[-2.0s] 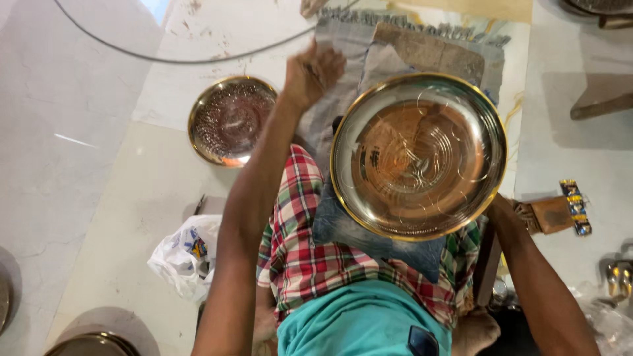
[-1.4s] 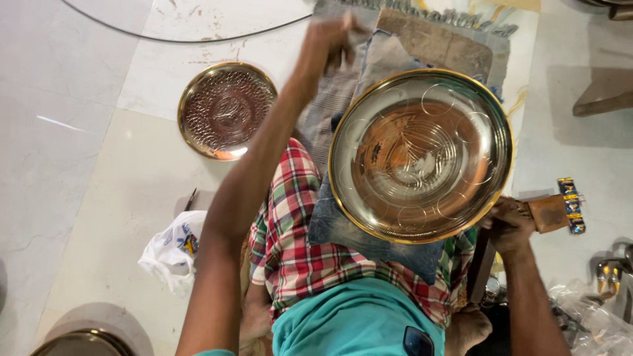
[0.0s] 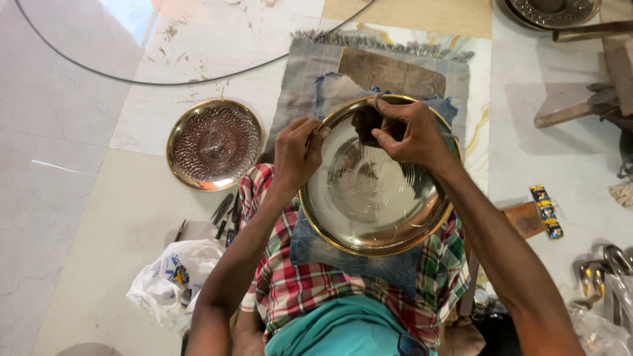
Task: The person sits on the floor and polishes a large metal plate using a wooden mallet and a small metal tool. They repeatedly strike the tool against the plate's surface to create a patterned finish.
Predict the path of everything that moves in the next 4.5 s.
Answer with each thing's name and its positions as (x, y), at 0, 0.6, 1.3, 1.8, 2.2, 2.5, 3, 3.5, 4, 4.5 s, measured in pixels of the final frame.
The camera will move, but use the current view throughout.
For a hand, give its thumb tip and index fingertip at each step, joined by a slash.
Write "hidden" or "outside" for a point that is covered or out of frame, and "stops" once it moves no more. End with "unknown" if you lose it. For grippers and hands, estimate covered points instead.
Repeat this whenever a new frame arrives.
thin grey cord: (381, 96) (407, 152) (391, 144) (396, 129) (398, 136) stops
wooden mallet stick: (469, 282) (469, 282) (469, 282) (469, 282) (475, 248) (471, 261) (499, 221) (397, 209) (398, 213) (397, 202)
small metal punch: (311, 141) (305, 145) hidden hidden (266, 172) (321, 218) (360, 224) (360, 236) (357, 250) (366, 232)
left hand: (325, 130)/(322, 124) (321, 137)/(313, 133) (313, 135)/(318, 133) (325, 109)/(332, 110) (276, 176)/(282, 154) (326, 216)/(324, 203) (357, 241)/(363, 213) (363, 249)/(360, 228) (362, 253)/(358, 232) (364, 250)/(369, 230)
right hand: (379, 130)/(373, 99) (340, 162)/(323, 157) (444, 188)/(450, 186) (458, 144)/(461, 137) (456, 220)/(468, 200) (451, 271)/(483, 253) (471, 254)/(484, 240) (435, 238)/(397, 200) (425, 240)/(379, 194) (427, 242)/(392, 192)

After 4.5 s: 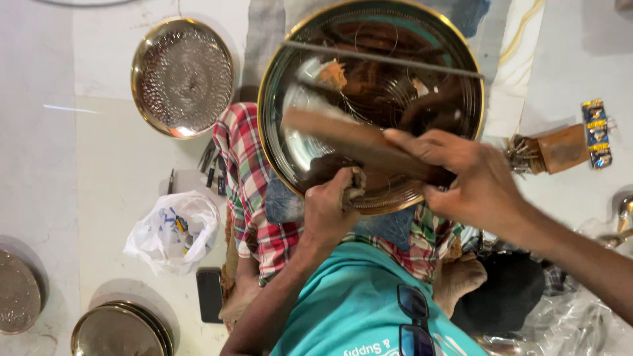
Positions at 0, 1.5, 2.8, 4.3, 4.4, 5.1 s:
wooden mallet stick: (386, 151) (433, 218) (414, 185) (400, 205) (403, 209) (431, 214)
small metal punch: (354, 181) (376, 189) (360, 183) (351, 172) (352, 174) (374, 186)
left hand: (352, 201)/(357, 179) (365, 194)/(383, 183) (361, 200)/(365, 172) (356, 192)/(368, 165) (355, 192)/(365, 168) (346, 196)/(376, 180)
right hand: (424, 196)/(381, 135) (427, 252)/(448, 213) (446, 211)/(445, 160) (414, 247)/(410, 205) (414, 254)/(410, 219) (428, 249)/(443, 205)

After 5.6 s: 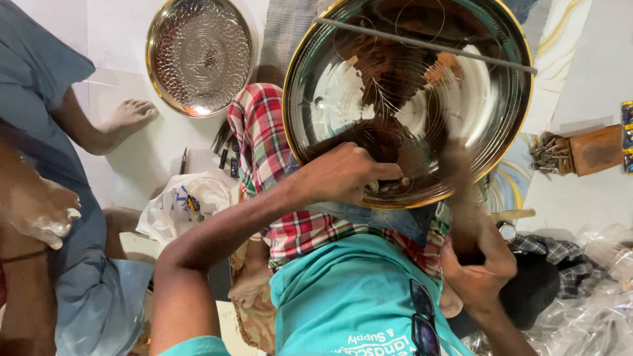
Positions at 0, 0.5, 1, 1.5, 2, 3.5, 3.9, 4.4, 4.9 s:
wooden mallet stick: (467, 222) (447, 172) (407, 152) (390, 142) (395, 143) (432, 171) (457, 194) (481, 234) (457, 188)
small metal punch: (398, 182) (376, 171) (357, 180) (355, 180) (364, 174) (377, 179) (398, 172) (408, 186) (402, 169)
left hand: (378, 197)/(398, 177) (356, 190)/(371, 168) (356, 190)/(352, 170) (357, 191)/(356, 171) (370, 191)/(367, 169) (369, 195)/(378, 166) (374, 184)/(405, 163) (380, 181)/(418, 176) (377, 177)/(403, 156)
right hand: (447, 241)/(469, 207) (456, 208)/(445, 154) (459, 189)/(403, 140) (430, 185)/(379, 137) (435, 183)/(388, 129) (459, 202)/(440, 143) (462, 231)/(473, 180) (451, 252)/(487, 223) (461, 223)/(477, 185)

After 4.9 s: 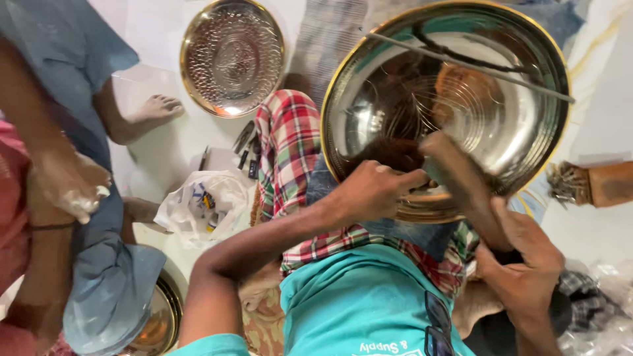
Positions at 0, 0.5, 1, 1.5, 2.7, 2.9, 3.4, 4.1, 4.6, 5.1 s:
wooden mallet stick: (480, 208) (456, 175) (463, 177) (486, 182) (497, 142) (491, 183) (474, 220) (473, 173) (473, 156) (467, 157)
small metal punch: (425, 185) (408, 182) (399, 171) (405, 147) (416, 162) (419, 166) (423, 177) (395, 147) (401, 150) (401, 149)
left hand: (399, 191)/(427, 173) (396, 198)/(409, 172) (397, 187)/(402, 166) (399, 170)/(415, 149) (395, 180)/(415, 153) (399, 181)/(420, 161) (407, 179)/(446, 170) (400, 160)/(407, 144) (392, 163)/(408, 144) (392, 171)/(402, 137)
right hand: (481, 242)/(500, 207) (474, 213)/(478, 155) (486, 224)/(480, 163) (467, 225)/(482, 190) (512, 207)/(524, 142) (507, 232)/(512, 176) (482, 250)/(515, 223) (465, 216)/(496, 172) (483, 207)/(493, 146) (500, 200)/(483, 138)

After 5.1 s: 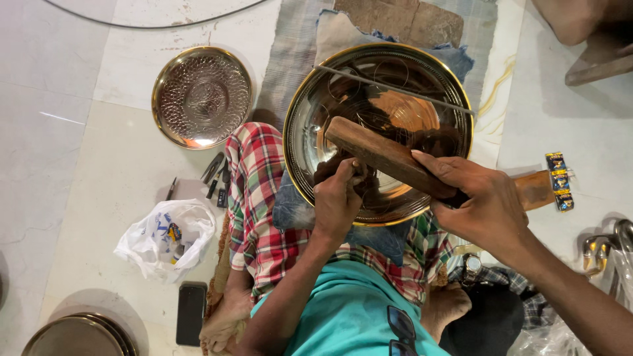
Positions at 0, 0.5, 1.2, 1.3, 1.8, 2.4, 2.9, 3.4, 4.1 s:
wooden mallet stick: (405, 166) (403, 161) (395, 158) (379, 153) (413, 160) (434, 194) (407, 155) (413, 173) (410, 161)
small metal punch: (356, 168) (353, 175) (350, 178) (352, 174) (364, 165) (377, 172) (354, 167) (344, 186) (362, 171)
left hand: (350, 188)/(355, 157) (348, 189)/(358, 159) (353, 189)/(351, 156) (352, 190)/(349, 157) (351, 182)/(363, 160) (349, 178)/(375, 165) (346, 189)/(352, 160) (343, 190)/(345, 166) (351, 189)/(362, 163)
right hand: (436, 200)/(415, 149) (436, 197)/(395, 144) (414, 185)/(367, 131) (412, 187)/(366, 134) (425, 206)/(423, 152) (432, 226)/(447, 186) (431, 202)/(408, 148) (422, 194)/(385, 138) (433, 210)/(421, 157)

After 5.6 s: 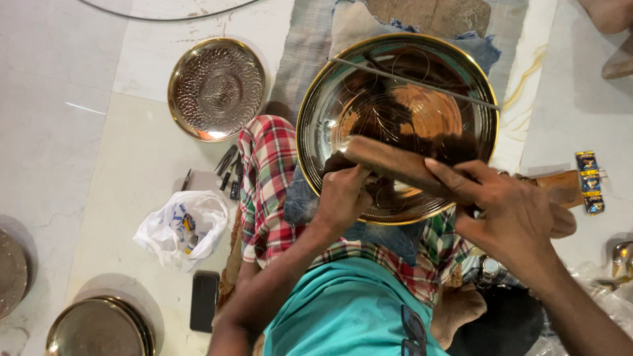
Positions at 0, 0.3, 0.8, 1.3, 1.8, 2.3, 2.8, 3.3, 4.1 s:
wooden mallet stick: (440, 180) (420, 166) (428, 173) (436, 171) (471, 209) (431, 250) (474, 245) (446, 238) (466, 255)
small metal punch: (368, 175) (362, 180) (370, 171) (375, 171) (390, 178) (394, 184) (395, 181) (401, 181) (333, 154)
left hand: (363, 189)/(376, 158) (364, 193)/(369, 167) (363, 196)/(370, 163) (365, 192)/(377, 163) (371, 189)/(394, 173) (365, 182)/(397, 180) (367, 179)/(396, 174) (370, 181)/(406, 178) (339, 153)/(342, 148)
right hand: (457, 206)/(444, 148) (446, 205)/(408, 150) (452, 210)/(423, 155) (456, 205)/(438, 153) (462, 245)/(472, 209) (426, 275)/(446, 252) (433, 265)/(464, 239) (428, 270)/(459, 239) (440, 259)/(447, 258)

